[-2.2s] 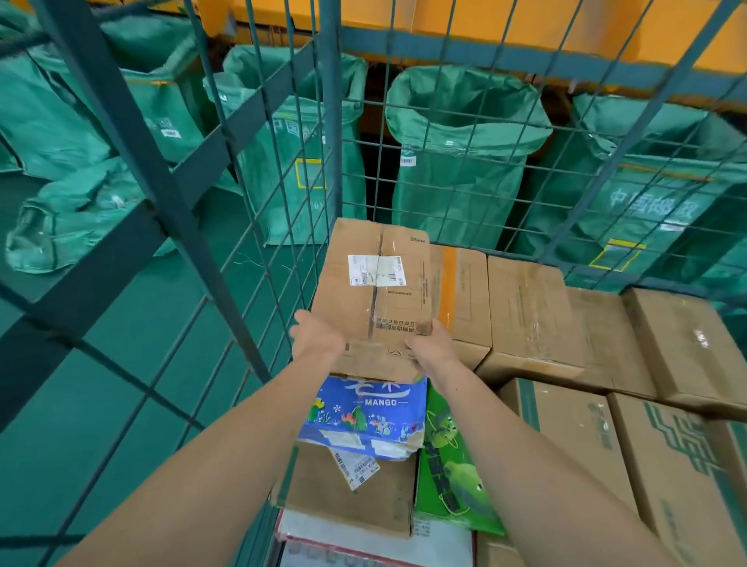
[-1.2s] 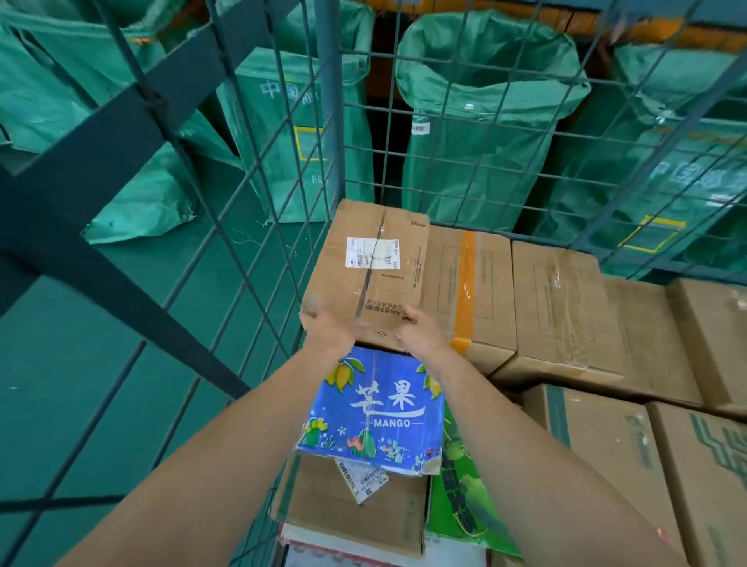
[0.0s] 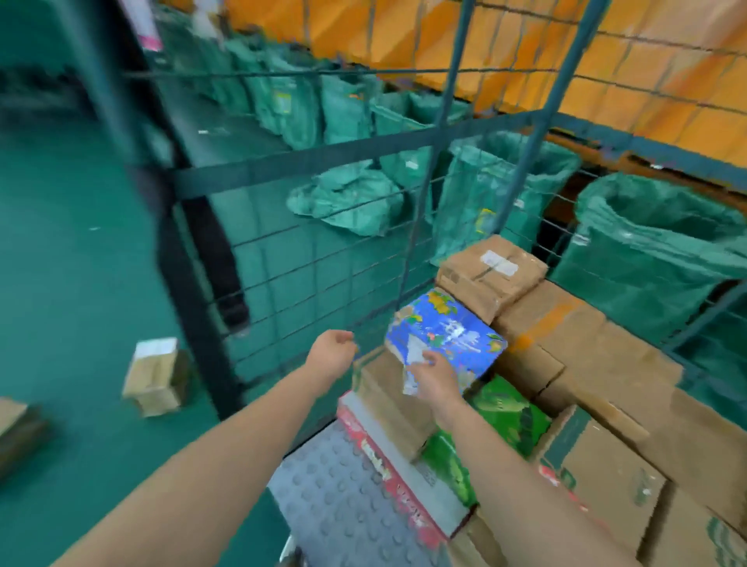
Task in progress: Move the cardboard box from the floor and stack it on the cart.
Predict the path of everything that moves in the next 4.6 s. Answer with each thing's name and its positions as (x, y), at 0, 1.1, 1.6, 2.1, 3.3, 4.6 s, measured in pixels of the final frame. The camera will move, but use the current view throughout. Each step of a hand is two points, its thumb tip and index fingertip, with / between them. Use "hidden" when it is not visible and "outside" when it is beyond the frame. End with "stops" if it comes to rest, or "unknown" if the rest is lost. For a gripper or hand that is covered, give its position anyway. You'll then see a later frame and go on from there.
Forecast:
taped brown box with white end label: (156, 376) (156, 376) (156, 376) (156, 376) (147, 375) (19, 408)
left hand: (352, 347)/(352, 336) outside outside (73, 235)/(83, 234) (155, 342)/(164, 337) (48, 344)/(67, 346)
right hand: (409, 372)/(411, 357) (2, 398)/(49, 373) (49, 312)/(87, 305) (128, 250)/(151, 252) (139, 381)/(146, 402) outside

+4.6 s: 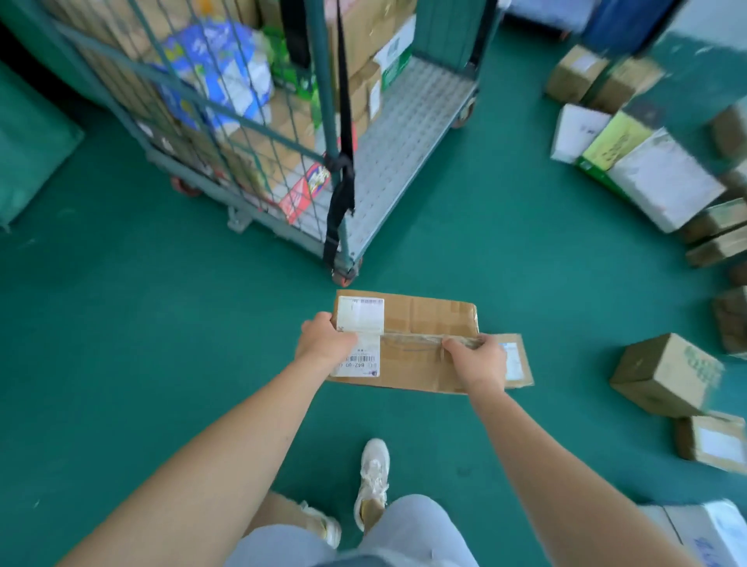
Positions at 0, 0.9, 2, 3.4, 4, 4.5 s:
taped brown box with white end label: (405, 341) (499, 116) (345, 7) (250, 62) (268, 33) (268, 33)
left hand: (349, 336)/(341, 325) (460, 93)/(436, 95) (318, 9)/(302, 26) (238, 54)/(216, 67) (294, 7)/(279, 28) (413, 80)/(408, 107)
right hand: (445, 336)/(471, 335) (559, 100)/(573, 102) outside (268, 40)/(263, 40) outside (385, 49)/(362, 70)

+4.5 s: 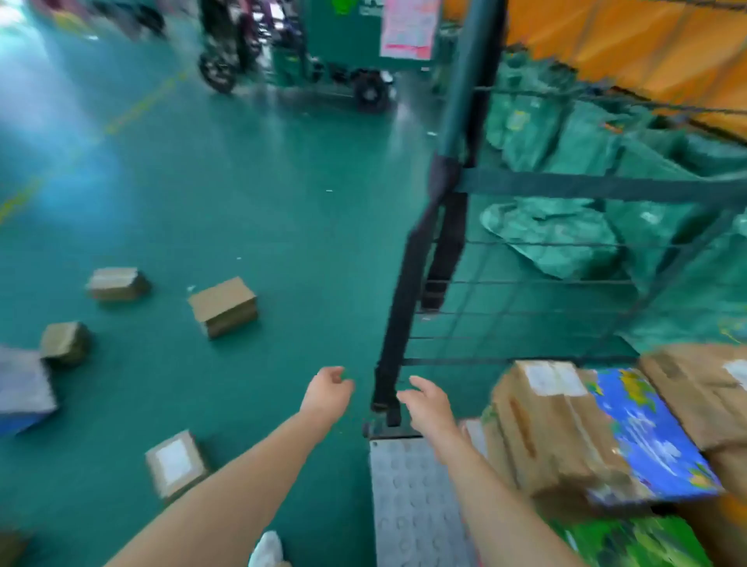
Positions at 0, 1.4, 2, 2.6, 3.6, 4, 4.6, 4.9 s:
plain flat brown box: (224, 306) (224, 306) (224, 306) (224, 306) (210, 306) (217, 289) (193, 249) (163, 235)
left hand: (349, 381)/(340, 368) (117, 218)/(114, 222) (156, 195)/(159, 198) (187, 260)/(189, 264) (209, 283)/(202, 287) (219, 259)/(218, 264) (183, 199)/(204, 213) (146, 175)/(180, 194)
right hand: (399, 397)/(408, 379) (152, 232)/(177, 233) (178, 203)/(200, 212) (196, 274)/(209, 288) (215, 293)/(212, 315) (214, 270)/(210, 293) (151, 208)/(146, 231) (100, 184)/(96, 212)

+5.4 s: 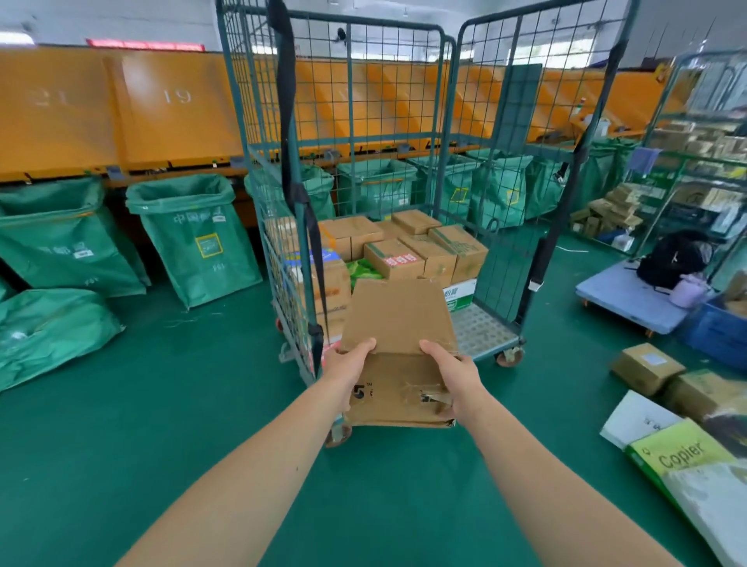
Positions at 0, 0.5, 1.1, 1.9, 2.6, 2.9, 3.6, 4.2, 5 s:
plain flat brown box: (399, 351) (430, 312) (399, 256) (353, 265) (347, 287) (347, 289) (345, 282) (345, 282) hidden
left hand: (373, 336)/(342, 347) (424, 285)/(397, 302) (393, 224)/(383, 236) (357, 225)/(355, 231) (351, 255)/(346, 259) (354, 251)/(346, 258) (387, 221)/(386, 223) (485, 238)/(489, 238) (651, 294)/(656, 300)
right hand: (420, 340)/(439, 353) (461, 285)/(473, 297) (417, 224)/(425, 230) (373, 221)/(376, 225) (376, 245)/(374, 247) (374, 248)/(373, 250) (410, 219)/(411, 221) (506, 247)/(516, 254) (680, 322)/(699, 340)

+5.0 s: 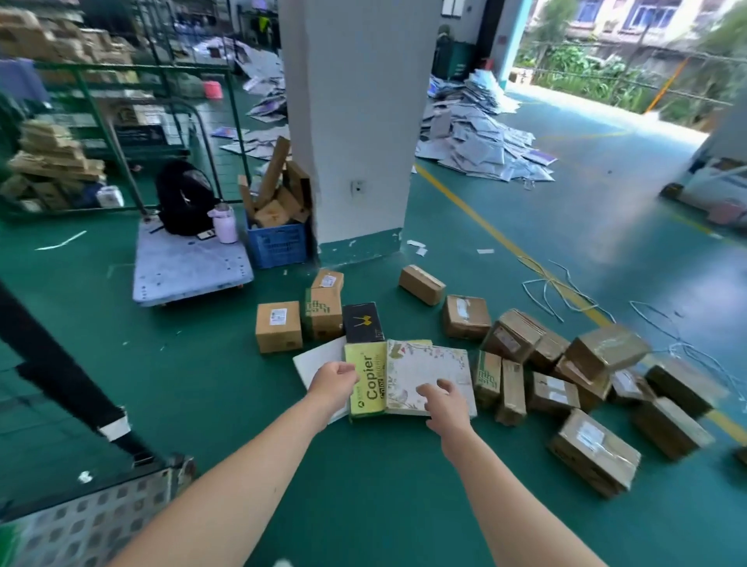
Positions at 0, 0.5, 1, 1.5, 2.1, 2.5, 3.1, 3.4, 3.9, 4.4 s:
flat white floral box: (427, 378) (427, 378) (427, 378) (427, 378) (427, 378) (429, 374) (427, 369) (429, 364) (441, 335) (416, 287)
left hand: (353, 374)/(354, 367) (375, 291)/(374, 292) (411, 275)/(409, 277) (428, 277)/(425, 279) (408, 321)/(410, 321) (399, 346)/(400, 338) (401, 344)/(398, 337) (416, 337)/(407, 328) (426, 307)/(408, 300) (393, 266)/(371, 270)
right hand: (417, 388)/(433, 381) (418, 306)/(433, 309) (446, 296)/(460, 307) (456, 303)/(466, 318) (424, 360)/(431, 375) (400, 390)/(407, 408) (402, 383)/(400, 399) (426, 375)/(423, 392) (459, 346)/(459, 355) (446, 288)/(451, 294)

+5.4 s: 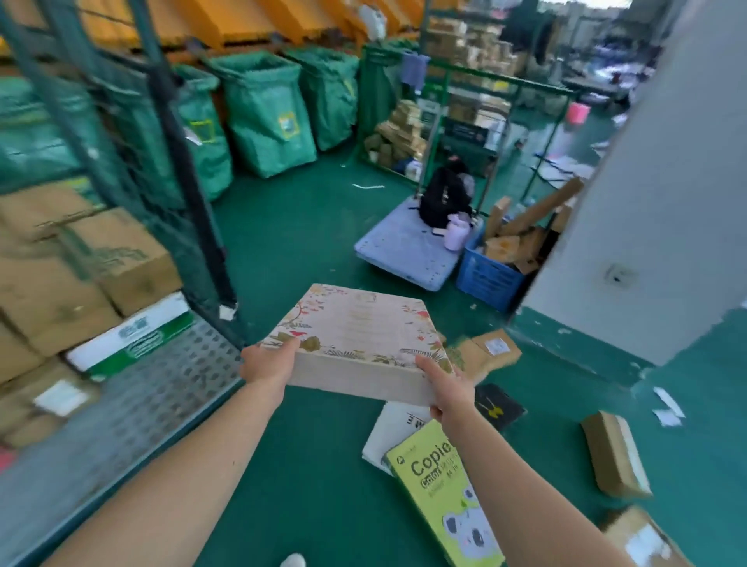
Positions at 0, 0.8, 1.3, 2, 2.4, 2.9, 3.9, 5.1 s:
flat white floral box: (360, 339) outside outside outside outside outside (17, 158) outside
left hand: (302, 333)/(265, 349) outside outside outside outside outside (20, 200)/(22, 223) (75, 228)/(61, 219)
right hand: (417, 355)/(436, 364) (125, 376)/(157, 376) (4, 302)/(78, 300) (50, 189)/(76, 193) (47, 166)/(87, 175) (55, 155)/(83, 162) (99, 189)/(109, 187) (135, 243)/(153, 242)

